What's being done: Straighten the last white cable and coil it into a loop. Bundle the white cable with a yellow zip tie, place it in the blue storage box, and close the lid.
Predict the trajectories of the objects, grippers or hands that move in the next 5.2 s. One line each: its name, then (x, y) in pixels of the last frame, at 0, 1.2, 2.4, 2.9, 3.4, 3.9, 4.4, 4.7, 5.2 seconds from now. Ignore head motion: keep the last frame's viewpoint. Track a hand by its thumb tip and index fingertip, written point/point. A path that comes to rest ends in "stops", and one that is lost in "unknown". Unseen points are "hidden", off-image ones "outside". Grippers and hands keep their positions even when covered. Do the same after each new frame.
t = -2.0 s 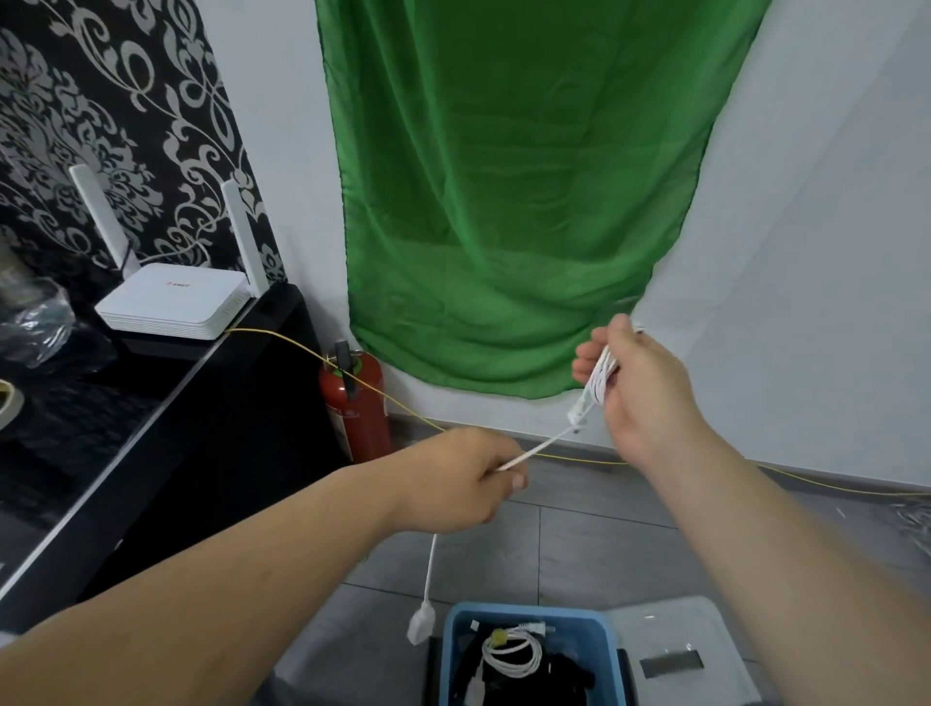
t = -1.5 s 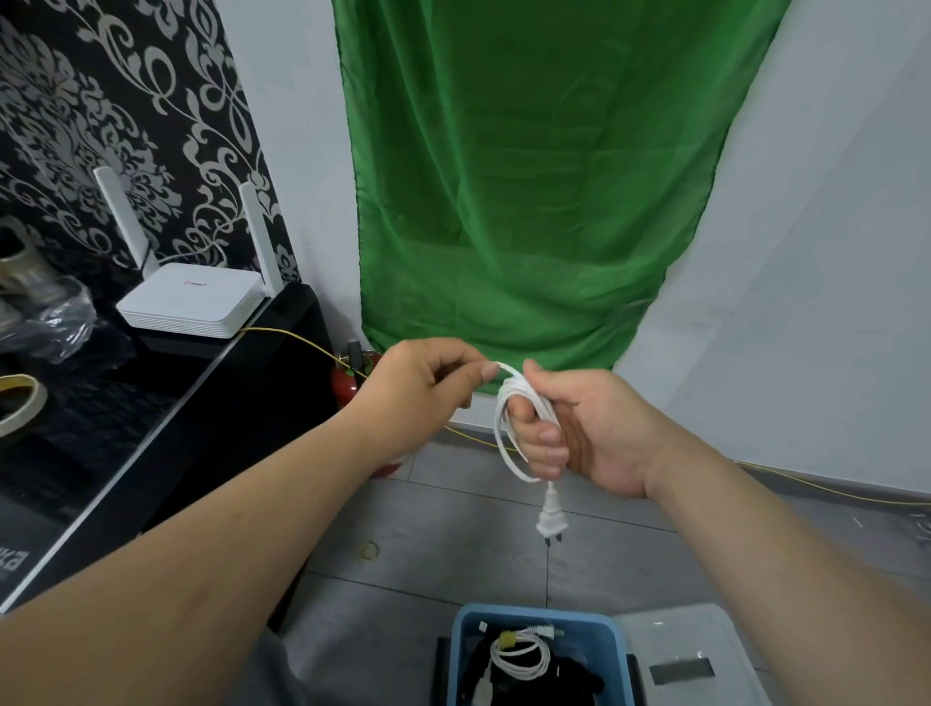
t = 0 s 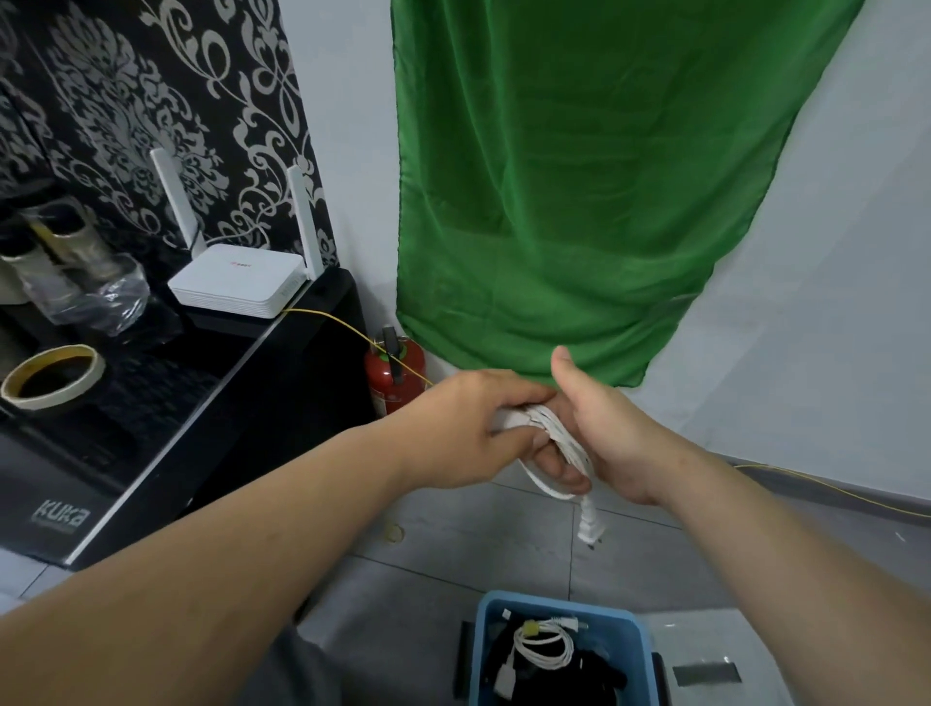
white power cable: (553, 448) (464, 487) (466, 431) (494, 430) (513, 432) (510, 429) (499, 435) (492, 425) (474, 432)
yellow cable tie: (394, 533) hidden (432, 435) (447, 381) (519, 390) (501, 383) (479, 441) (486, 420) (470, 436)
left hand: (535, 430)/(555, 397) (419, 506)/(419, 513) (428, 437)/(424, 435) (452, 388)/(438, 395) (513, 392)/(524, 396) (490, 391)/(515, 361) (487, 411)/(491, 360) (487, 403)/(473, 375) (470, 407)/(468, 393)
right hand: (551, 345)/(528, 448) (467, 463)/(475, 489) (470, 412)/(485, 412) (500, 397)/(511, 412) (509, 396)/(499, 413) (502, 380)/(505, 414) (488, 377)/(497, 418) (491, 378)/(508, 415) (465, 391)/(489, 417)

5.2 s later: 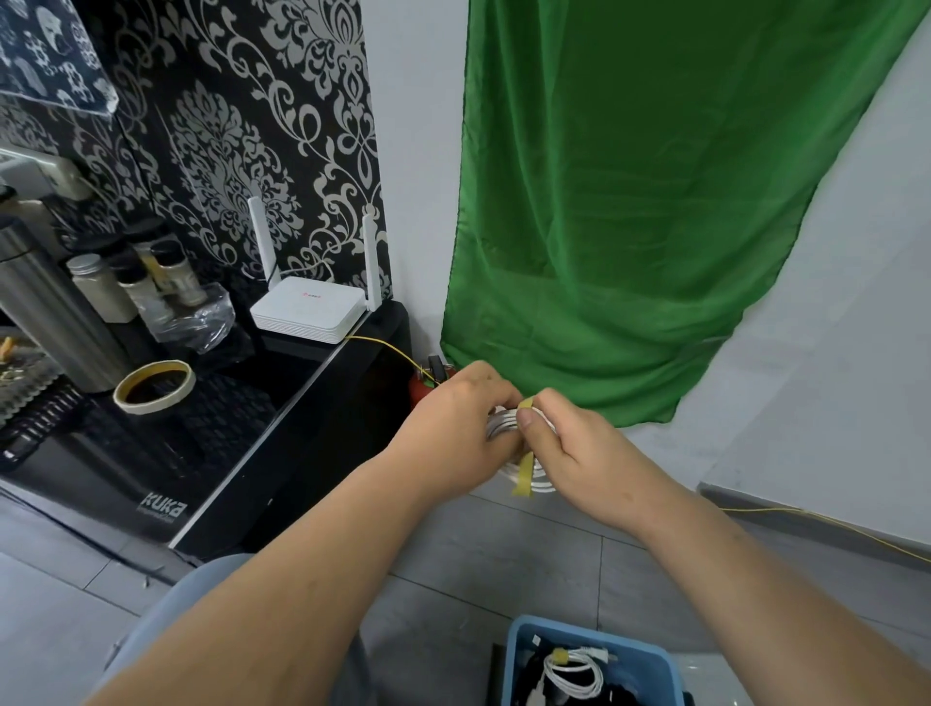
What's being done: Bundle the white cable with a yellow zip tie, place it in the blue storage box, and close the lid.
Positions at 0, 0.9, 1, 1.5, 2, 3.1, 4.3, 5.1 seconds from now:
white power cable: (527, 451) (538, 451) (533, 449) (541, 441) (538, 452) (543, 456) (559, 464) (548, 483)
yellow cable tie: (525, 454) (532, 400) (535, 399) (538, 384) (544, 371) (538, 389) (544, 436) (536, 440)
left hand: (524, 429)/(521, 417) (537, 419)/(538, 421) (533, 420)/(538, 413) (533, 389)/(542, 400) (534, 389)/(548, 375) (529, 408)/(541, 401) (532, 417)/(553, 415) (546, 451)/(537, 430)
right hand: (521, 414)/(540, 439) (531, 406)/(511, 438) (529, 411)/(502, 435) (530, 397)/(520, 391) (537, 402)/(524, 402) (536, 419)/(528, 398) (552, 424)/(539, 411) (544, 439)/(542, 397)

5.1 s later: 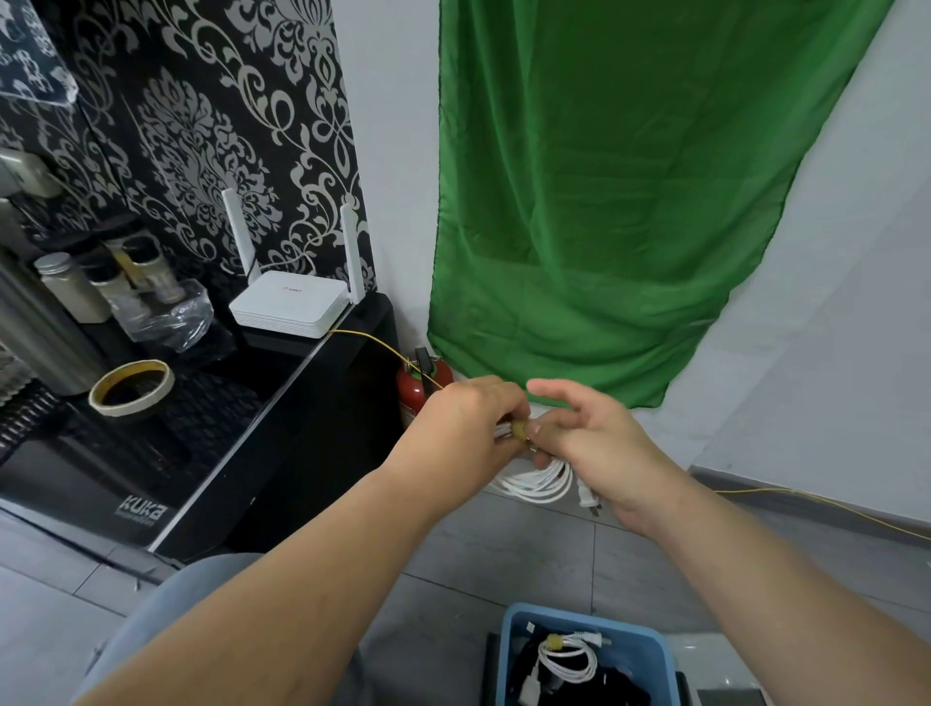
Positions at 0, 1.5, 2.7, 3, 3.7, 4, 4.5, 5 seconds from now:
white power cable: (534, 473) (681, 551) (578, 618) (566, 631) (571, 636) (577, 636) (570, 654) (575, 648)
yellow cable tie: (521, 429) (665, 512) hidden hidden hidden hidden hidden hidden
blue storage box: (586, 664) (586, 664) (555, 644) (530, 616) stops
white box lid: (717, 675) (717, 675) (717, 675) (717, 675) (717, 675) (717, 675) (754, 658) (728, 655)
left hand: (530, 441)/(521, 419) (665, 527)/(672, 516) (569, 595)/(568, 595) (557, 607)/(552, 605) (548, 596)/(559, 591) (560, 601)/(562, 587) (570, 602)/(562, 599) (590, 606)/(589, 609)
right hand: (529, 428)/(526, 386) (727, 523)/(710, 530) (632, 616)/(624, 642) (626, 607)/(618, 612) (669, 676)/(673, 683) (659, 692)/(666, 679) (672, 662)/(674, 652) (702, 690)/(703, 664)

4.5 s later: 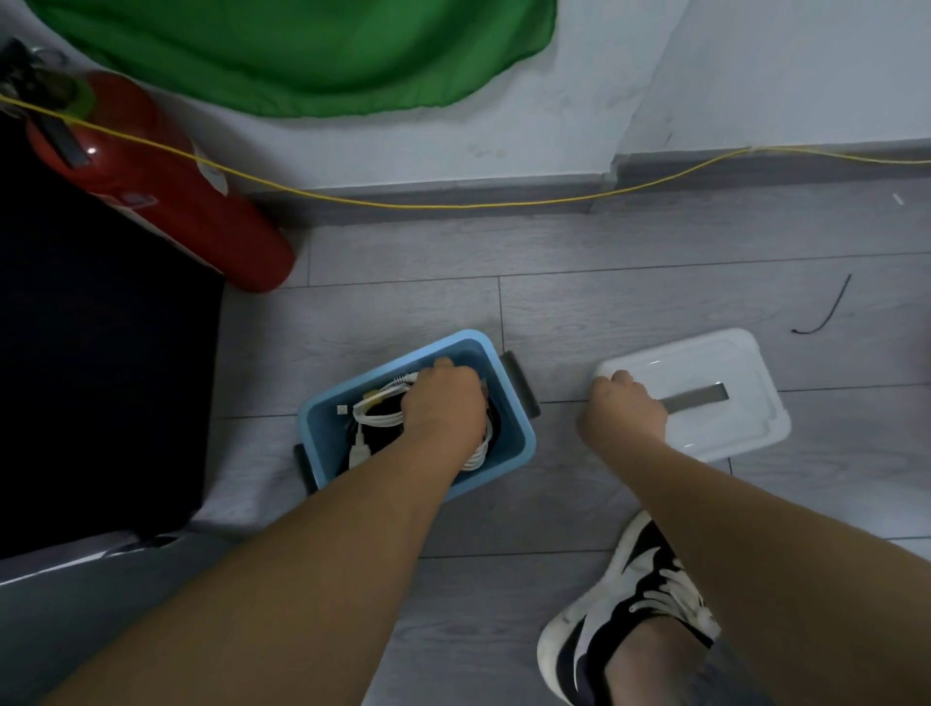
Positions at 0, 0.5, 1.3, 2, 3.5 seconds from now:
white power cable: (479, 444) (473, 449) (460, 460) hidden hidden
blue storage box: (416, 421) (416, 421) (416, 421) (438, 450) (456, 380)
white box lid: (694, 399) (654, 396) (634, 328) (406, 426) (439, 353)
left hand: (468, 391)/(460, 389) (488, 393)/(489, 394) (440, 375)/(438, 415) (308, 453)/(301, 455) (358, 392)/(353, 361)
right hand: (598, 407)/(601, 393) (630, 421)/(632, 393) (594, 324)/(594, 277) (495, 376)/(505, 381) (521, 359)/(531, 337)

